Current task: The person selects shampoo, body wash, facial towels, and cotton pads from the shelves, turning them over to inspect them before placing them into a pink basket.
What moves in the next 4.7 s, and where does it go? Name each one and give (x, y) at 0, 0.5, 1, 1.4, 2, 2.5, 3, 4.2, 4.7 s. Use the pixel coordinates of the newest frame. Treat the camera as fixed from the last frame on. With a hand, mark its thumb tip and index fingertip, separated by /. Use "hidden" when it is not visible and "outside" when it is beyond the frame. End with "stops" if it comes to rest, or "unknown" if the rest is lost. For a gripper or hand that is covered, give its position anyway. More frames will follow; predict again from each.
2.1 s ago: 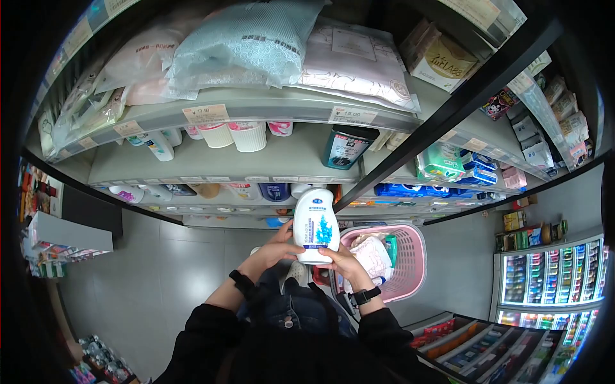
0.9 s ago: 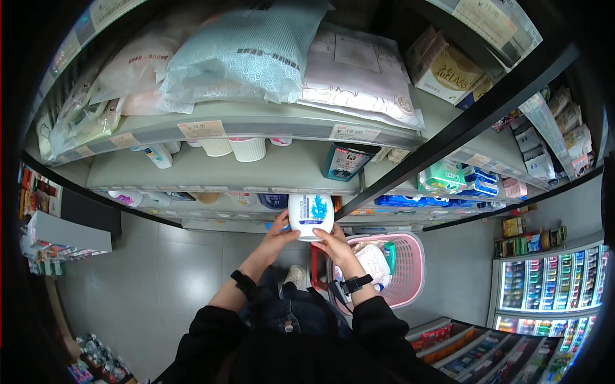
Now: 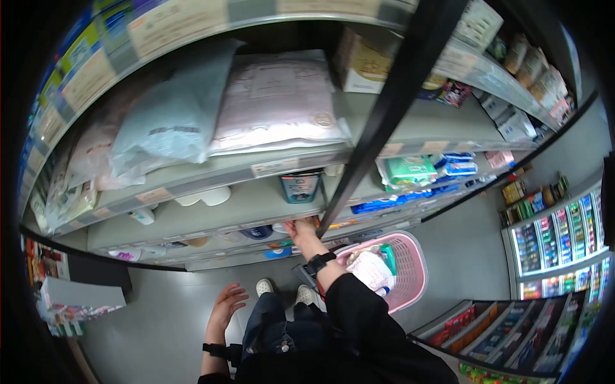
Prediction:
pink patterned facial towel pack: (371, 271) (371, 271) (366, 271) (380, 273) (292, 284) (239, 248) (247, 156) (279, 103) (279, 103)
left hand: (238, 296)/(238, 284) (235, 306)/(237, 295) (244, 306)/(246, 296) (261, 298)/(261, 283) (268, 301)/(275, 281) (210, 321)/(214, 270) (182, 357)/(201, 348) (185, 320)/(191, 307) (197, 321)/(202, 309)
right hand: (294, 211)/(294, 211) (355, 264)/(362, 259) (367, 263)/(374, 255) (375, 274)/(377, 273) (300, 298)/(307, 283) (267, 335)/(259, 334) (274, 233)/(265, 202) (160, 142)/(127, 120) (148, 151)/(122, 141)

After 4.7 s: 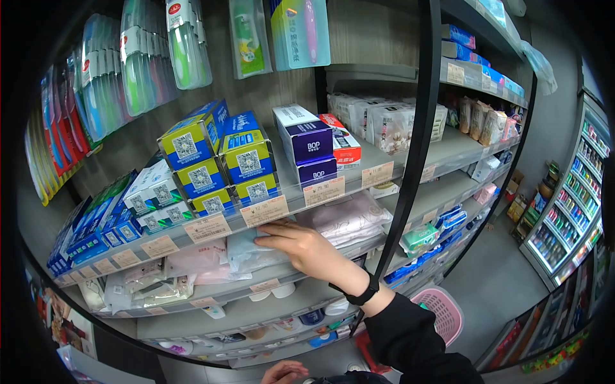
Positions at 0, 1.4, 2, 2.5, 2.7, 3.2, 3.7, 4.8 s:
pink patterned facial towel pack: (404, 336) (404, 336) (410, 333) (419, 329) (424, 322) (377, 337) (343, 324) (320, 222)
left hand: (297, 375)/(300, 365) (346, 360)/(351, 352) (355, 360)/(356, 353) (348, 358)/(351, 353) (346, 356)/(350, 351) (352, 362)/(356, 339) (317, 364)/(314, 332) (305, 383)/(307, 360)
right hand: (281, 252)/(263, 245) (414, 325)/(417, 324) (414, 343)/(408, 341) (431, 332)/(429, 332) (440, 332)/(440, 329) (422, 348)/(417, 328) (394, 336)/(388, 333) (353, 223)/(331, 207)

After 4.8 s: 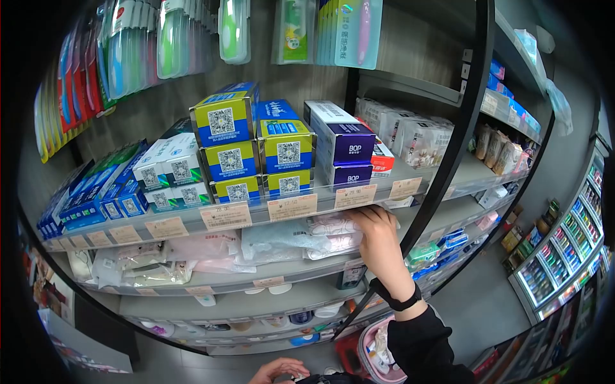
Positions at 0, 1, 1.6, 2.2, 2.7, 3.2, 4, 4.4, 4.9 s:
pink patterned facial towel pack: (334, 225) (349, 225) stops
pink patterned facial towel pack: (382, 348) (382, 348) (394, 346) (403, 336) (398, 349) (338, 333) (371, 265) (338, 218) (356, 220)
left hand: outside/(301, 362) (332, 370)/(336, 355) (355, 355)/(354, 348) (350, 356)/(355, 345) (362, 357)/(365, 344) (309, 355)/(305, 328) (303, 379)/(310, 352) (308, 383)/(314, 357) (315, 382)/(321, 357)
right hand: (370, 231)/(351, 212) (411, 326)/(411, 324) (392, 353)/(387, 353) (413, 347)/(412, 349) (441, 355)/(433, 347) (398, 345)/(399, 327) (420, 275)/(421, 263) (376, 227)/(366, 211) (422, 271)/(423, 262)

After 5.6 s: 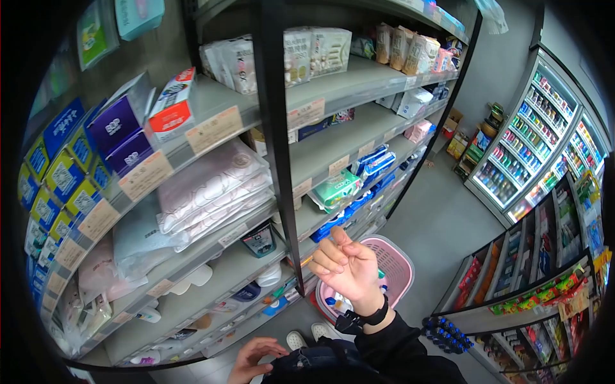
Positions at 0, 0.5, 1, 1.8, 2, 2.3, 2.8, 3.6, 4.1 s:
pink cotton towel in cream and clear bag: (351, 274) (351, 274) (351, 274) (353, 269) (353, 277) (301, 312) (173, 377) outside hidden
left hand: (276, 369)/(277, 340) (255, 334)/(255, 334) (250, 322)/(250, 323) (245, 332)/(247, 333) (263, 330)/(264, 328) (276, 329)/(274, 319) (191, 358)/(202, 346) (166, 380)/(177, 366) outside/(172, 380)
right hand: (349, 246)/(345, 244) (365, 246)/(366, 259) (363, 279)/(361, 283) (348, 287)/(353, 285) (352, 287)/(354, 288) (337, 328)/(332, 325) outside outside outside

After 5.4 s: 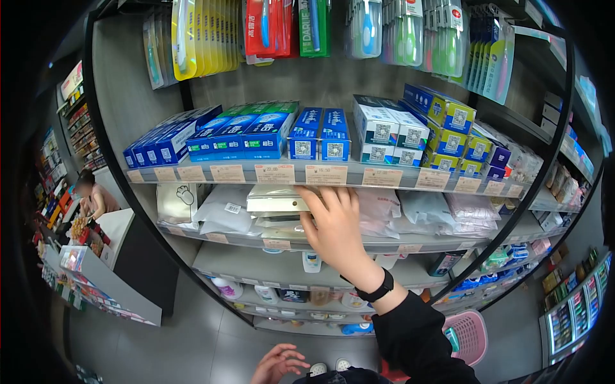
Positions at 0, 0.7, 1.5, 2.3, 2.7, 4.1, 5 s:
pink cotton towel in cream and clear bag: (281, 199) (326, 243) (389, 325) (294, 206) (298, 197) (306, 197) (306, 197)
white shampoo bottle with gold cap: hidden hidden hidden hidden hidden (430, 357) (447, 342)
left hand: (284, 357)/(295, 348) (285, 348)/(300, 343) (324, 354)/(334, 324) (279, 225)/(260, 194) (277, 204)/(262, 187) (504, 332)/(505, 319) (405, 332)/(406, 327)
right hand: (312, 211)/(303, 189) (387, 249)/(398, 249) (425, 287)/(420, 272) (456, 327)/(455, 321) (467, 328)/(465, 323) (419, 357)/(422, 347) (459, 340)/(463, 337)

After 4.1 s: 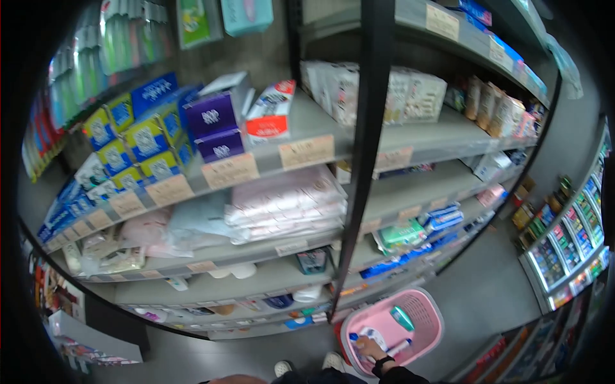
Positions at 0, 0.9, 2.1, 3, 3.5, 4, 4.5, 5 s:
white shampoo bottle with gold cap: (369, 349) (374, 338) (205, 357) (164, 285) (167, 285) (170, 289) stops
left hand: outside (246, 356)/(247, 349) (207, 373)/(210, 355) (178, 296)/(159, 280) (179, 287)/(155, 276) (179, 290)/(154, 285) (210, 341)/(204, 334) (227, 346)/(225, 342)
right hand: (354, 352)/(357, 339) (387, 335)/(393, 331) (213, 345)/(217, 338) (310, 373)/(309, 366) (342, 361)/(340, 356) (368, 342)/(374, 336) (349, 342)/(354, 331) (356, 346)/(358, 339)

